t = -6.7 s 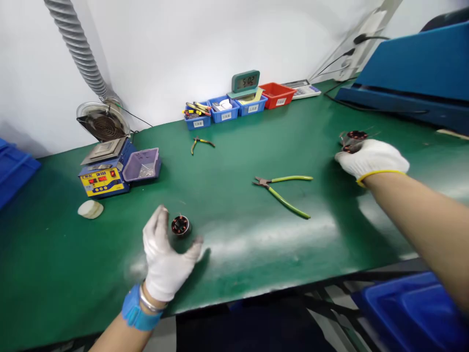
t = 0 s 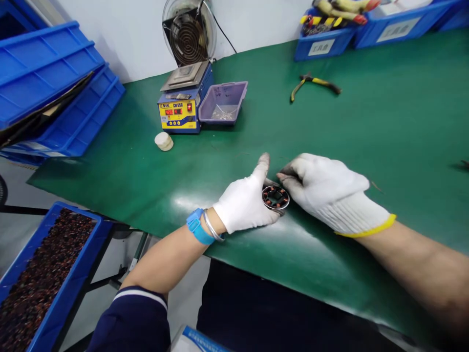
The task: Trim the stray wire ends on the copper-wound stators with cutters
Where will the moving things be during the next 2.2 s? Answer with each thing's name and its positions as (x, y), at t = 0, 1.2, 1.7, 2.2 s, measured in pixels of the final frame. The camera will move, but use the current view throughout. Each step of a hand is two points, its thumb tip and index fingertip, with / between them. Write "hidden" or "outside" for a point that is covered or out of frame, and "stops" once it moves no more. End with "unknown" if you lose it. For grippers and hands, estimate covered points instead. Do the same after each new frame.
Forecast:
copper-wound stator: (276, 198) (271, 200) (278, 202) (286, 209)
left hand: (277, 210)/(266, 153) (285, 211)/(285, 189) (281, 208)/(284, 199) (289, 212)/(292, 203)
right hand: (282, 176)/(283, 179) (289, 204)/(282, 202) (292, 205)/(296, 201) (302, 217)/(302, 223)

